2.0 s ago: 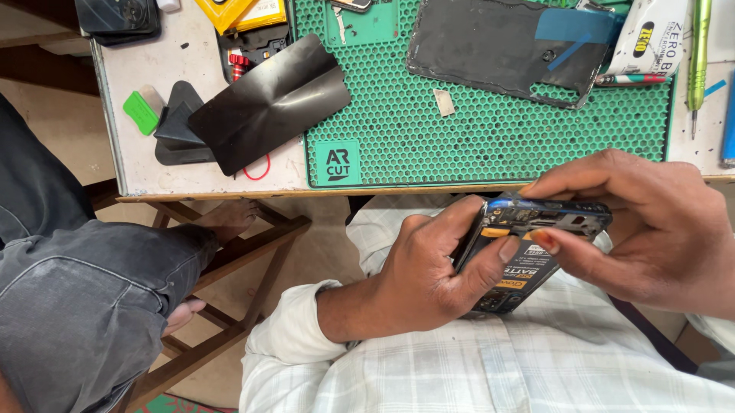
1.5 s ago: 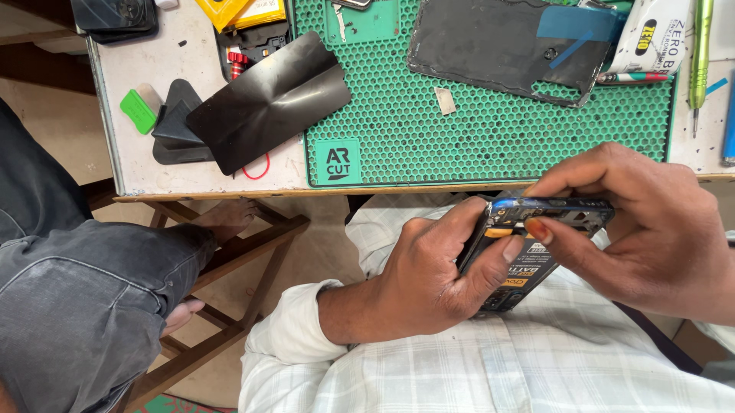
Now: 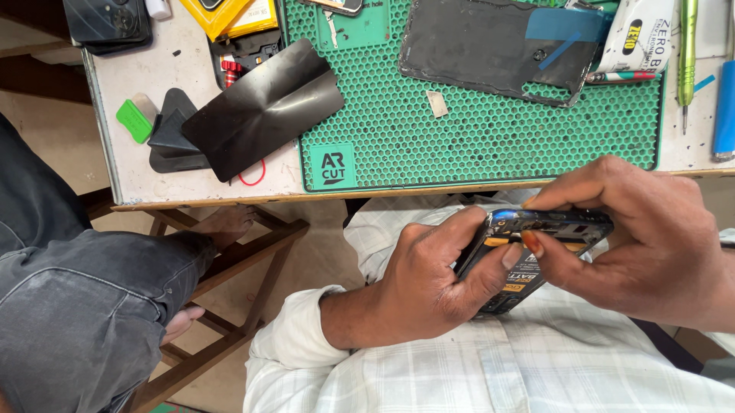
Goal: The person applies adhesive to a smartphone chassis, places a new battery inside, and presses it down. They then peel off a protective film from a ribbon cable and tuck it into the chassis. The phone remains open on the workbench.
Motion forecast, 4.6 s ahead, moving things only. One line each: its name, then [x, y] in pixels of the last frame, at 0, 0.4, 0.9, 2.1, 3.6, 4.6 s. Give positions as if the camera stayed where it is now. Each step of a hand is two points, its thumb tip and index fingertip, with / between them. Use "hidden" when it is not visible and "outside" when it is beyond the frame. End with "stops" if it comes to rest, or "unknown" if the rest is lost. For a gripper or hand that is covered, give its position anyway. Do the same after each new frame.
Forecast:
left hand: [517, 255]/[501, 238] [516, 254]/[504, 243] [516, 247]/[505, 230] [514, 246]/[496, 237] [509, 252]/[499, 222] [516, 253]/[503, 222]
right hand: [528, 241]/[544, 202] [528, 245]/[544, 199] [529, 234]/[533, 190] [523, 235]/[536, 194] [528, 242]/[546, 204] [531, 242]/[542, 207]

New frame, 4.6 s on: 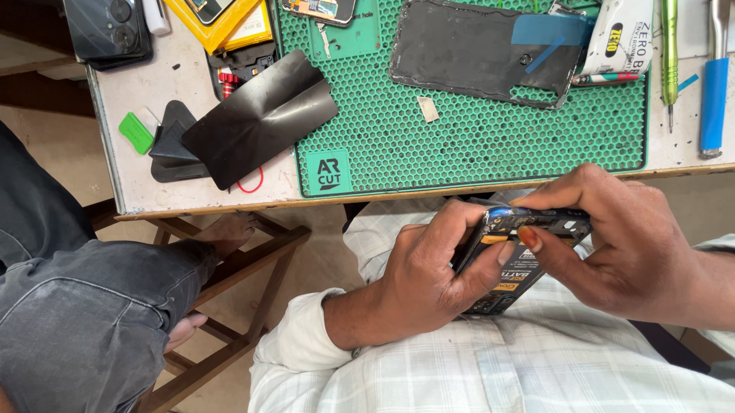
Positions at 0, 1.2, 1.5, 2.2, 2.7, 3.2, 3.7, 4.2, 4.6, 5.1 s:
open smartphone chassis: [517, 259] [511, 254] [515, 254] [516, 257] [518, 258] [512, 260] [501, 263] [500, 258] [502, 261] [493, 249]
black and orange phone battery: [518, 267] [512, 260] [515, 261] [517, 264] [519, 266] [512, 268] [505, 269] [502, 263] [506, 265] [500, 249]
black ribbon cable: hidden [481, 253] [485, 253] [489, 252] [493, 253] [484, 261] [475, 269] [466, 278] [480, 287] [472, 248]
left hand: [510, 252]/[497, 223] [491, 277]/[484, 205] [496, 272]/[487, 228] [500, 271]/[482, 245] [502, 273]/[485, 250] [497, 234]/[493, 208] [494, 240]/[483, 213] [491, 235]/[482, 209] [494, 235]/[483, 212] [486, 201]/[476, 186]
right hand: [526, 242]/[535, 207] [524, 233]/[530, 195] [529, 232]/[537, 193] [525, 237]/[530, 201] [527, 239]/[535, 207] [518, 246]/[526, 219] [512, 245]/[510, 217] [516, 241]/[517, 204] [518, 242]/[516, 203] [513, 205]/[497, 186]

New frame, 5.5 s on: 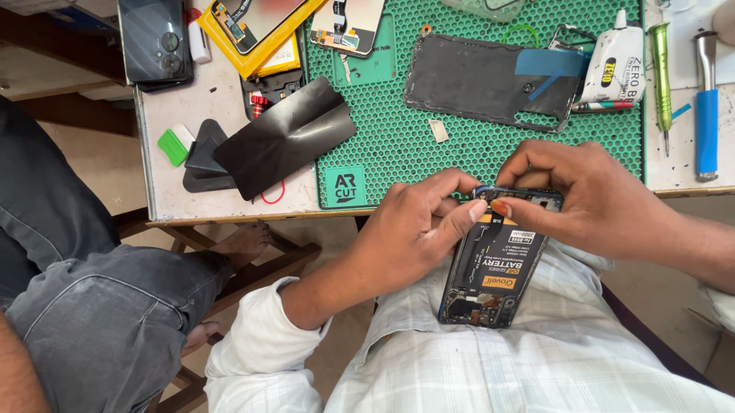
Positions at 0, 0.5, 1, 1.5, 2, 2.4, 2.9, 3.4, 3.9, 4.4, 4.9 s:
open smartphone chassis: [497, 257] [502, 258] [495, 177] [493, 112] [464, 157] [482, 204] [527, 233] [525, 246] [525, 260] [525, 217] [498, 184]
black and orange phone battery: [504, 258] [509, 261] [508, 179] [509, 126] [475, 185] [484, 240] [512, 273] [508, 284] [509, 296] [517, 247] [491, 216]
black ribbon cable: [479, 257] [481, 254] [495, 163] [528, 103] [503, 174] [514, 232] [547, 270] [547, 282] [549, 292] [556, 251] [525, 210]
left hand: [485, 205]/[481, 191] [490, 197]/[489, 172] outside [352, 172]/[317, 101] [475, 172]/[460, 131] [502, 219]/[487, 163] [534, 244]/[529, 184] [515, 239]/[525, 186] [513, 255]/[524, 200] [532, 309]/[508, 182] [521, 241]/[487, 162]
right hand: [504, 211]/[505, 190] [514, 213]/[514, 192] [560, 123]/[543, 98] [592, 154]/[609, 116] [518, 234]/[559, 176] [572, 188]/[604, 191] [580, 210]/[554, 234] [568, 224]/[558, 247] [563, 241]/[551, 265] [561, 191]/[552, 200] [558, 176]/[543, 164]

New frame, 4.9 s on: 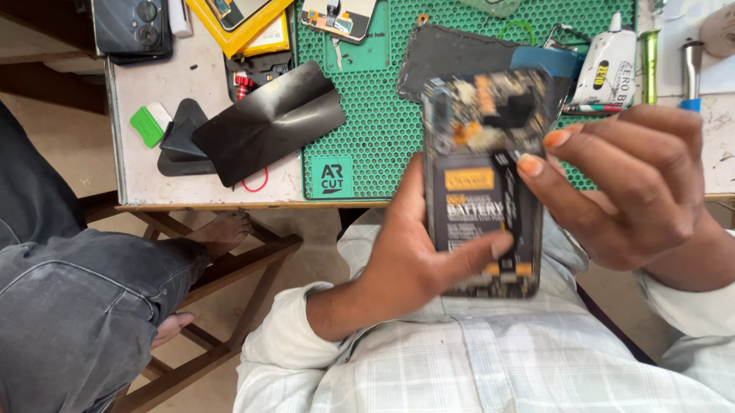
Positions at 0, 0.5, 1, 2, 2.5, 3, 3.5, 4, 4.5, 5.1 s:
open smartphone chassis: [485, 181] [447, 127] [450, 97] [558, 58] [470, 56] [422, 102] [402, 104] [398, 104] [428, 106] [443, 109]
black and orange phone battery: [477, 213] [448, 165] [464, 115] [586, 113] [523, 105] [542, 98] [552, 73] [536, 88] stops
black ribbon cable: [510, 209] [480, 154] [504, 107] [502, 81] [500, 66] [517, 50] [539, 38] [548, 56] [505, 140] [482, 119]
left hand: [505, 240]/[474, 159] [459, 171]/[433, 133] [463, 147]/[424, 80] [552, 134]/[502, 77] [476, 130]/[453, 74] [428, 130]/[424, 66] [353, 137]/[421, 70] [375, 126]/[416, 70] [448, 135]/[448, 96] [471, 137]/[447, 87]
right hand: [543, 176]/[530, 164] [497, 197]/[524, 124] [513, 109]/[518, 99] [545, 98]/[523, 80] [527, 86]/[517, 92] [542, 86]/[540, 80] [554, 58]/[576, 46] [565, 64]/[575, 61] [505, 151]/[512, 140] [499, 131]/[521, 102]

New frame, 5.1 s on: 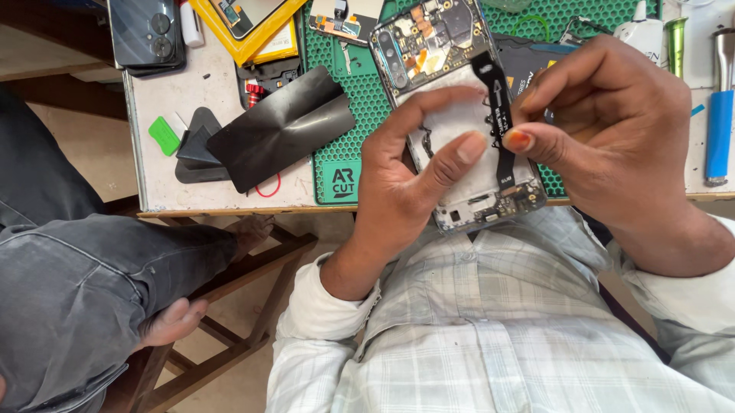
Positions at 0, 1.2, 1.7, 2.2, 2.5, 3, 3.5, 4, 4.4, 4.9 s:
open smartphone chassis: [456, 112] [444, 98] [452, 101] [458, 102] [461, 103] [461, 104] [453, 101] [448, 105] [453, 104] [422, 110]
black ribbon cable: [498, 120] [497, 94] [519, 103] [538, 103] [529, 100] [506, 118] [498, 123] [495, 122] [500, 120] [463, 124]
left hand: [486, 141]/[460, 89] [505, 160]/[492, 163] [519, 178]/[506, 180] [525, 180]/[510, 182] [523, 183]/[496, 174] [520, 172]/[476, 140] [488, 157]/[466, 129] [502, 185]/[475, 159] [502, 180]/[480, 159] [467, 168]/[443, 149]
right hand: [516, 133]/[540, 101] [522, 219]/[540, 188] [530, 226]/[534, 200] [530, 217]/[524, 214] [534, 207]/[522, 213] [529, 217]/[521, 219] [517, 232]/[531, 215] [524, 221]/[522, 215] [527, 218]/[522, 221] [503, 247]/[547, 174]

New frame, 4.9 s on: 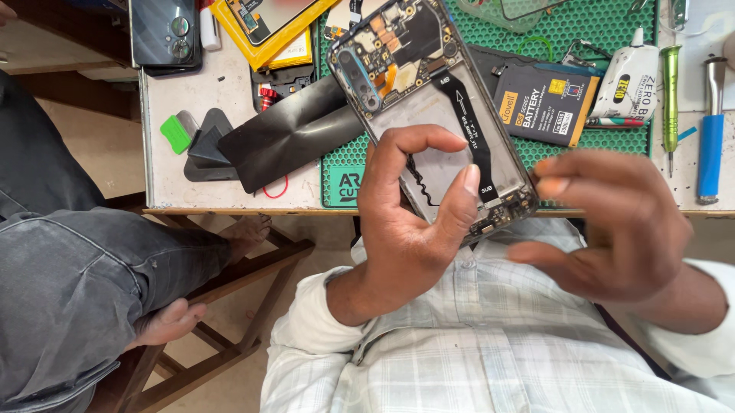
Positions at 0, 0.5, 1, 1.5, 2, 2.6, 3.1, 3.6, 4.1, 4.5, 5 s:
open smartphone chassis: [431, 120] [467, 142] [453, 199] [450, 193] [448, 171] [448, 175] [506, 190] [447, 178] stops
black ribbon cable: [469, 135] [495, 135] [516, 201] [512, 198] [503, 168] [510, 174] stops
left hand: [471, 177]/[449, 158] [476, 220]/[434, 138] [503, 213]/[506, 180] [488, 198]/[496, 180] [488, 181]/[491, 163] [501, 178]/[494, 169] [502, 182]/[498, 167] [504, 181]/[496, 167] [507, 180]/[499, 165] [505, 177]/[497, 163] [509, 174]/[499, 159]
right hand: [504, 255]/[548, 186] [548, 187]/[550, 132] [528, 216]/[520, 156] [523, 207]/[519, 151] [524, 167]/[524, 125] [523, 175]/[526, 143] [517, 180]/[529, 162] [519, 181]/[520, 139] [517, 183]/[517, 140] [517, 185]/[516, 140] [518, 177]/[518, 143]

